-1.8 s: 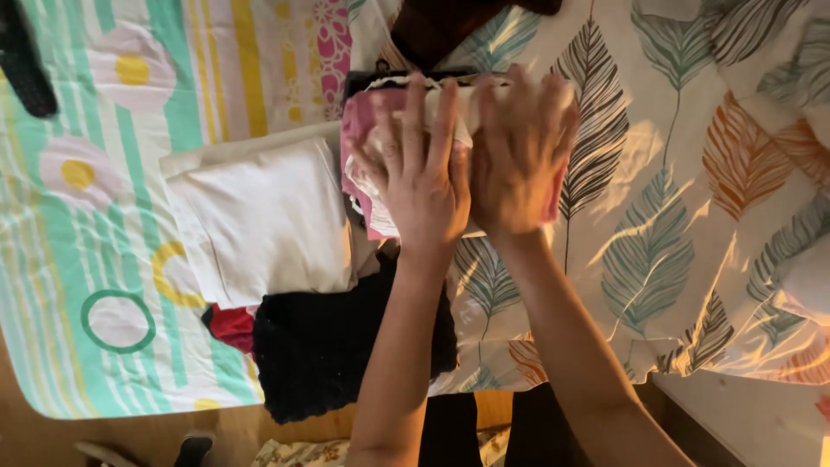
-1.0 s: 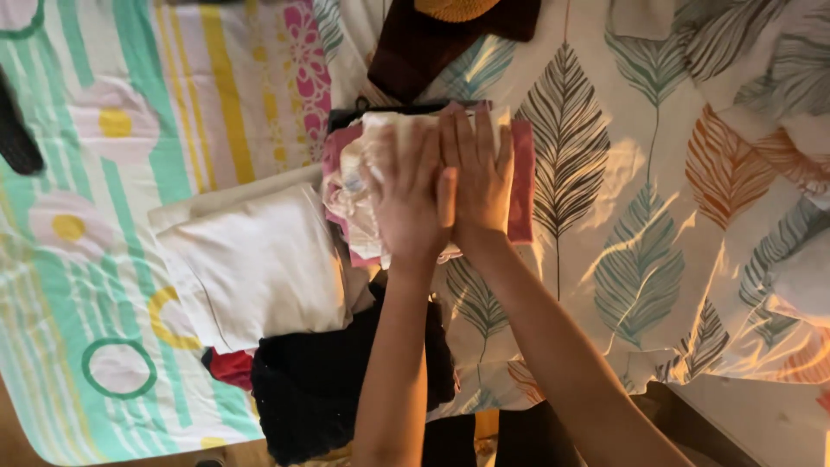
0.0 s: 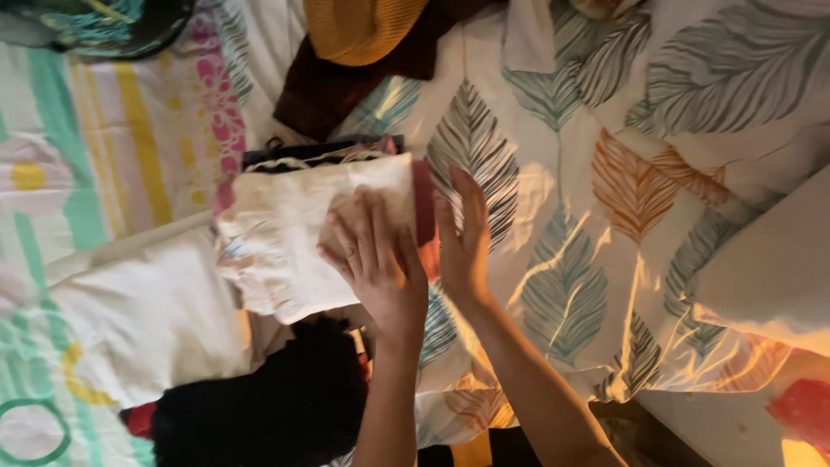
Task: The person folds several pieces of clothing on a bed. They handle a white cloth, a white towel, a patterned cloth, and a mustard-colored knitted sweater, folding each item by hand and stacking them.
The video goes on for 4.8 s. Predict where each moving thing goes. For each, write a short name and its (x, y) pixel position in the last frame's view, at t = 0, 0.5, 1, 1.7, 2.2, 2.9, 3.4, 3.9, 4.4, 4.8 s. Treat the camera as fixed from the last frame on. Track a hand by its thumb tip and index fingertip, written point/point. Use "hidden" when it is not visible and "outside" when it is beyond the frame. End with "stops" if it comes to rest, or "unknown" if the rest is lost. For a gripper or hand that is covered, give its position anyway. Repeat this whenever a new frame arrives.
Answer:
small white towel with red print: (529, 35) (529, 35) (559, 86) (750, 302) (823, 458) outside outside outside outside outside
left hand: (406, 229)/(381, 195) (544, 165)/(538, 141) (517, 160)/(505, 154) (813, 463)/(779, 381) outside/(691, 395) outside outside unknown
right hand: (441, 201)/(454, 170) (504, 94)/(514, 68) (561, 266)/(563, 235) (751, 300)/(727, 284) outside/(791, 435) outside outside outside outside unknown

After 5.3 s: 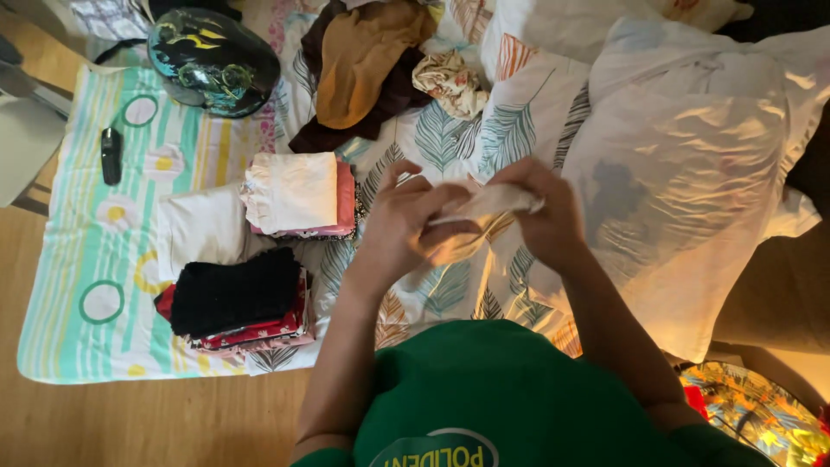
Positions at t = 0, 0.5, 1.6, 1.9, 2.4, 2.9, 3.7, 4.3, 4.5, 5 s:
small white towel with red print: (480, 214) (489, 213) (440, 257) (424, 239) (454, 243) (444, 203) (441, 201) (447, 180) (446, 192) (434, 221)
left hand: (466, 213)/(461, 194) (447, 198)/(445, 192) (359, 199)/(428, 220) (402, 234)/(412, 227) (404, 231)/(407, 219) (337, 180)/(356, 187) (317, 181)/(329, 177) (311, 174)/(314, 164) (311, 179)/(310, 172) (349, 189)/(347, 189)
right hand: (494, 197)/(495, 183) (519, 176)/(526, 158) (546, 213)/(505, 234) (492, 242)/(481, 229) (529, 214)/(524, 206) (563, 177)/(563, 174) (566, 182)/(565, 176) (579, 165)/(594, 138) (593, 164)/(598, 146) (515, 181)/(527, 164)

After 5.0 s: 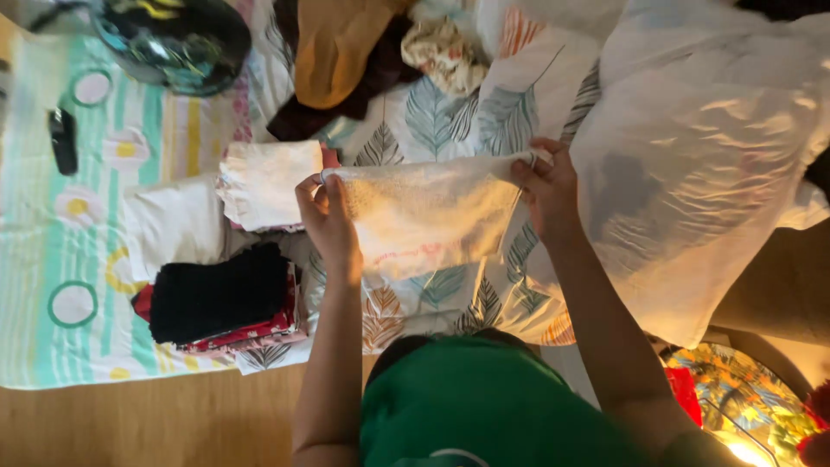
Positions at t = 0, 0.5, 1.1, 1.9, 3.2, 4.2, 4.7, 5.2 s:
small white towel with red print: (431, 214) (418, 230) (424, 239) (428, 248) (388, 284) (240, 295) (250, 295) (250, 294)
left hand: (334, 182)/(331, 181) (357, 240)/(359, 240) (371, 211)/(366, 206) (407, 232)/(399, 213) (289, 323)/(302, 304) (148, 343)/(138, 323) (220, 302)/(209, 279) (237, 294)/(220, 271)
right hand: (520, 165)/(533, 146) (476, 248)/(473, 242) (459, 217)/(463, 214) (444, 229)/(458, 209) (418, 267)/(410, 259) (281, 282)/(276, 278) (239, 317)/(240, 288) (270, 320)/(268, 294)

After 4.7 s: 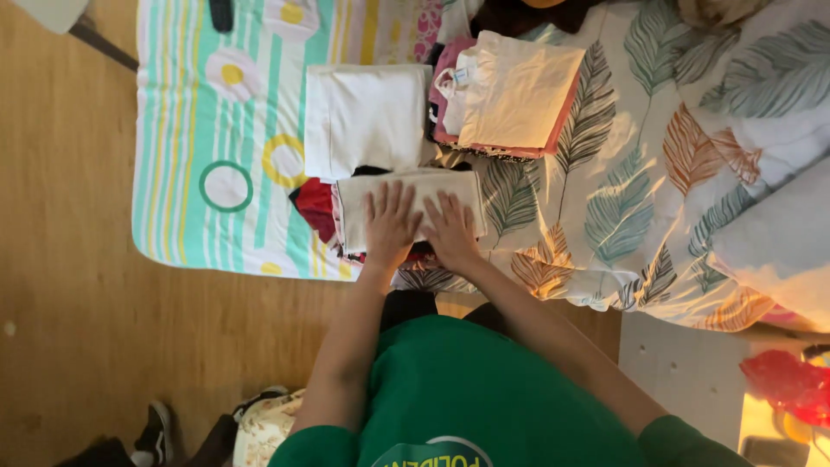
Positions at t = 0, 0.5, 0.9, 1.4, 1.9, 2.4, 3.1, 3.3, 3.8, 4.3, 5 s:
small white towel with red print: (409, 205) (414, 204) (405, 176) stops
cream floral patterned cloth: (720, 10) (720, 10) (720, 10) (720, 10) outside outside outside outside outside outside outside
left hand: (420, 211)/(410, 183) (438, 206)/(423, 177) (638, 149)/(639, 131) (708, 59)/(701, 54) (703, 81)/(690, 50) (763, 107)/(763, 75) outside outside outside outside (693, 90)/(697, 75)
right hand: (424, 229)/(427, 199) (468, 240)/(468, 213) (614, 168)/(611, 159) (706, 4)/outside (693, 52)/(694, 61) outside outside outside outside outside outside

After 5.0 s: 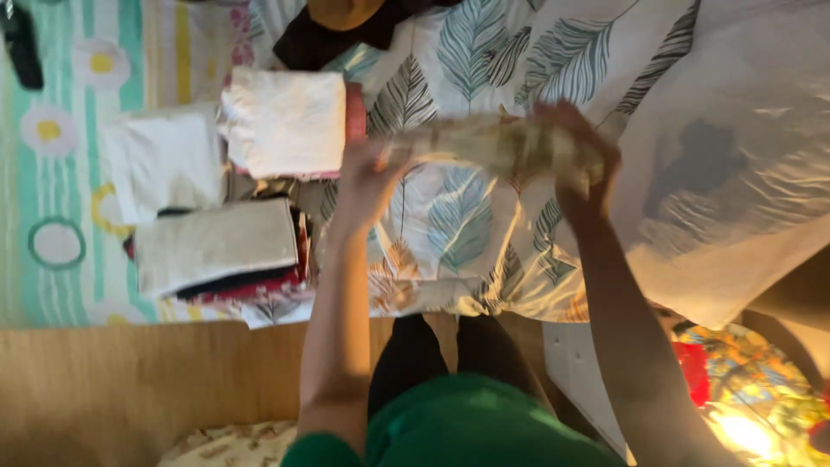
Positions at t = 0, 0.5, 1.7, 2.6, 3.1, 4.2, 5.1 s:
cream floral patterned cloth: (480, 149) (432, 211) (438, 197) (223, 183) (189, 168) (186, 137) (186, 137)
mustard knitted sweater: (345, 12) (345, 12) (345, 12) (345, 12) (345, 12) outside (465, 68)
left hand: (416, 153)/(419, 137) (391, 285)/(396, 286) (415, 216)/(388, 204) (150, 202)/(133, 166) (156, 198)/(134, 165) (411, 70)/(410, 59) (454, 136)/(452, 119)
right hand: (547, 138)/(540, 114) (462, 278)/(458, 260) (458, 199)/(468, 192) (268, 202)/(273, 188) (214, 212)/(222, 199) (397, 8)/(412, 12) (509, 231)/(512, 229)

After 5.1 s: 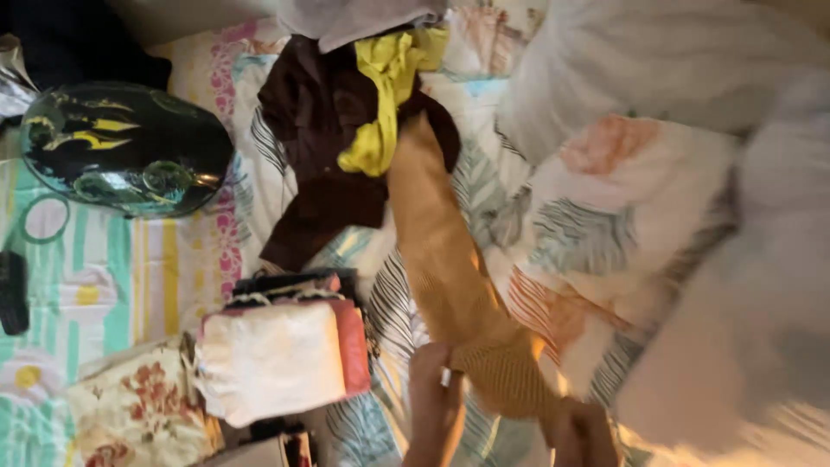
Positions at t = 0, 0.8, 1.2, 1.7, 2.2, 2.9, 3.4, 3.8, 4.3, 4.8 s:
mustard knitted sweater: (460, 285) outside outside outside outside outside outside outside outside outside
left hand: (464, 364)/(457, 345) outside outside outside outside outside outside outside outside outside
right hand: (559, 453)/(562, 447) outside outside outside outside outside outside outside outside outside

